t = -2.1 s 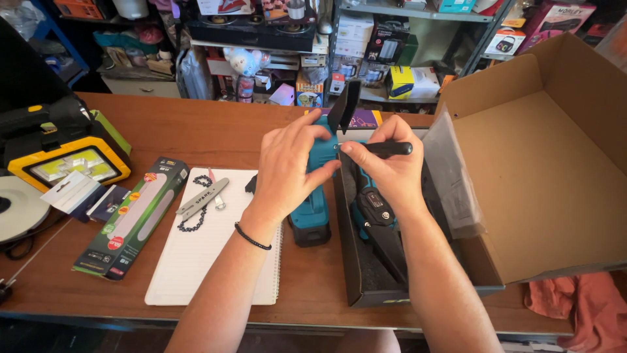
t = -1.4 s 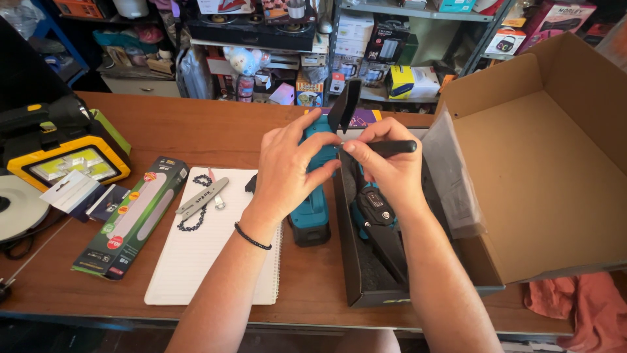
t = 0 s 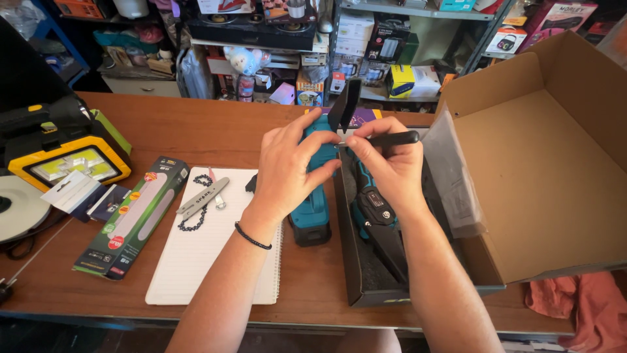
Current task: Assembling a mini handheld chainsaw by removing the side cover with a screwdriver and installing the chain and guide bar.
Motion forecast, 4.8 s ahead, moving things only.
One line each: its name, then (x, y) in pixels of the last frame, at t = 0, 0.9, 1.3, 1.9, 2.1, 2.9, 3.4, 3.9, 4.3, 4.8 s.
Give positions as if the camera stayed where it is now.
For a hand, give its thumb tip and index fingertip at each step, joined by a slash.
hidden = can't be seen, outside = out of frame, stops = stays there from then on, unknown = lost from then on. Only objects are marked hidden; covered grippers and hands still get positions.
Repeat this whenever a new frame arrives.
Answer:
teal mini chainsaw body: (319, 162) (321, 161) (319, 162) (319, 161) (319, 161) (322, 162) (323, 164) (322, 178) (307, 178) (307, 182)
black-handled screwdriver: (382, 140) (367, 131) (374, 130) (368, 128) (364, 128) (408, 121) (406, 131) (387, 131) (375, 136) (376, 141)
left hand: (340, 161)/(337, 139) (340, 161)/(337, 139) (339, 160)/(336, 139) (339, 161)/(336, 140) (340, 160)/(335, 139) (350, 175)/(329, 137) (335, 179)/(327, 128) (320, 187)/(335, 147) (258, 178)/(248, 150) (192, 202)/(192, 190)
right hand: (346, 139)/(357, 133) (349, 143)/(358, 131) (349, 137)/(362, 126) (361, 140)/(355, 127) (352, 141)/(356, 127) (394, 117)/(398, 119) (392, 119)/(401, 119) (365, 124)/(367, 114) (360, 126)/(355, 118) (364, 132)/(358, 124)

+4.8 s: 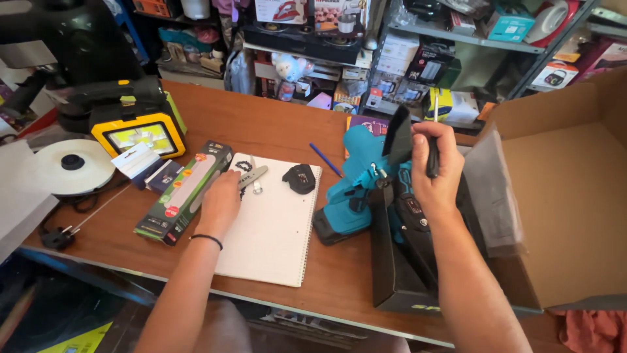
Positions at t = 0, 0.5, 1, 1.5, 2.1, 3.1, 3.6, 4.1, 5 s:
teal mini chainsaw body: (361, 175) (360, 176) (359, 171) (363, 171) (367, 178) (367, 182) stops
grey metal guide bar: (245, 179) (247, 182) (294, 177) (345, 163) (359, 157) (369, 159) (379, 161) (378, 153) (377, 153)
left hand: (238, 185)/(239, 175) (243, 188)/(244, 180) (300, 186)/(296, 171) (357, 173)/(346, 160) (368, 164)/(357, 148) (372, 171)/(363, 159) (383, 171)/(377, 159) (380, 161)/(370, 153) (384, 161)/(366, 157)
right hand: (423, 134)/(417, 127) (420, 136)/(414, 129) (416, 134)/(411, 127) (415, 132)/(410, 125) (414, 133)/(408, 126) (416, 132)/(410, 125) (416, 132)/(410, 125) (416, 133)/(411, 126) (411, 140)/(407, 127)

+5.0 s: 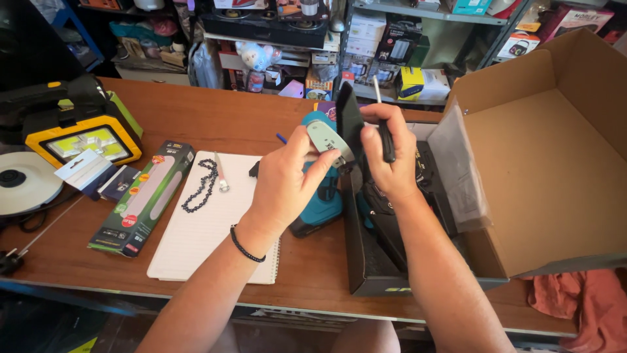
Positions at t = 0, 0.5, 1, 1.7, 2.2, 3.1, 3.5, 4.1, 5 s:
black-handled screwdriver: (384, 128) (379, 131) (378, 130) (378, 132) (378, 133) (371, 133) stops
grey metal guide bar: (330, 143) (323, 144) (321, 145) (326, 147) (325, 145) (316, 149) (312, 144) (315, 150) (310, 156)
left hand: (341, 151)/(322, 148) (335, 154)/(310, 149) (332, 153)/(307, 150) (334, 158)/(308, 152) (335, 155)/(309, 149) (328, 155)/(303, 147) (325, 150)/(301, 141) (328, 155)/(304, 146) (326, 162)/(304, 152)
right hand: (368, 126)/(363, 111) (350, 143)/(357, 119) (354, 145)/(359, 121) (355, 146)/(358, 124) (353, 147)/(357, 124) (344, 167)/(352, 121) (342, 168)/(348, 125) (346, 161)/(348, 128) (346, 155)/(347, 132)

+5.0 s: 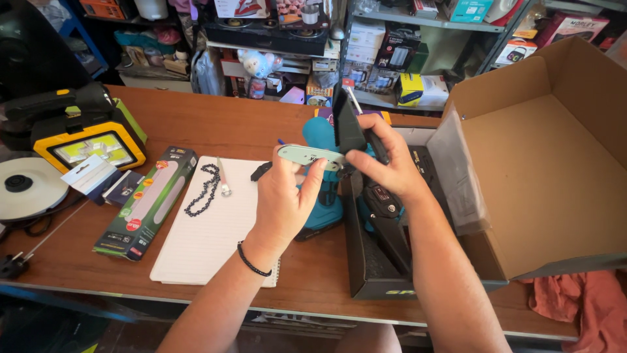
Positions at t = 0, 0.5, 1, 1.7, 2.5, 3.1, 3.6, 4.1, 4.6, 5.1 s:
grey metal guide bar: (312, 157) (315, 152) (325, 141) stops
left hand: (327, 162)/(306, 153) (329, 159)/(309, 149) (333, 151)/(311, 144) (336, 161)/(314, 145) (333, 164)/(326, 145) (332, 162)/(327, 146) (338, 166)/(329, 153) (332, 163)/(326, 158) (337, 161)/(317, 132) (341, 163)/(318, 117)
right hand: (347, 156)/(347, 133) (349, 144)/(348, 134) (341, 173)/(352, 134) (338, 170)/(351, 134) stops

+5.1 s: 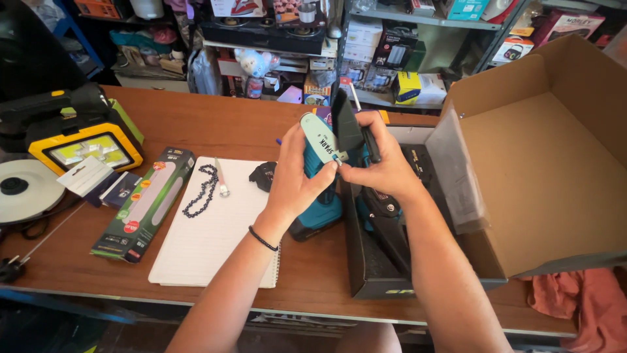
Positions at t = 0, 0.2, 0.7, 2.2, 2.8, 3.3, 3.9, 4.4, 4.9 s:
teal mini chainsaw body: (326, 173) (326, 174) (323, 174) (325, 178) (321, 173) (321, 171) (333, 174) (338, 172) (337, 161)
black-handled screwdriver: (367, 132) (367, 133) (367, 132) (364, 133) (360, 125) (358, 126) (340, 273) (331, 207) (321, 181)
grey metal guide bar: (322, 140) (321, 139) (323, 142) (320, 147) (246, 163) (225, 202) hidden hidden hidden
black plastic side cover: (264, 176) (264, 176) (264, 176) (264, 176) (264, 176) (264, 176) (240, 180) (252, 173) (245, 160)
left hand: (338, 164)/(314, 118) (338, 164)/(317, 123) (340, 168)/(319, 128) (316, 152)/(313, 150) (238, 164)/(236, 155) (222, 192)/(222, 186) (257, 182)/(252, 167) (268, 189)/(266, 173) (260, 177)/(264, 169)
right hand: (336, 168)/(348, 128) (337, 168)/(347, 128) (351, 158)/(349, 123) (353, 141)/(344, 138) (352, 143)/(344, 134) (338, 160)/(344, 122) (318, 274)/(321, 254) (296, 203)/(334, 192) (299, 157)/(313, 153)

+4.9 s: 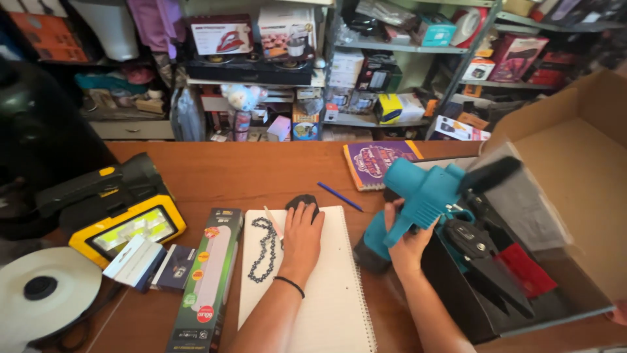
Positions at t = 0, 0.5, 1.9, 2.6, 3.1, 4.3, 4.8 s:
teal mini chainsaw body: (421, 204) (359, 198) (335, 257) (332, 223) stops
black-handled screwdriver: (415, 227) (381, 205) (366, 205) (381, 216) (363, 276) stops
left hand: (320, 224)/(323, 215) (320, 220)/(320, 196) (348, 253)/(343, 226) (330, 221)/(332, 205) (321, 215)/(332, 229) (327, 226)/(334, 237) (328, 226)/(334, 237)
right hand: (383, 204)/(402, 200) (356, 218)/(377, 195) (358, 214)/(350, 201) (379, 216)/(369, 202) (356, 280)/(364, 278) (357, 281)/(355, 284) (357, 280)/(354, 283)

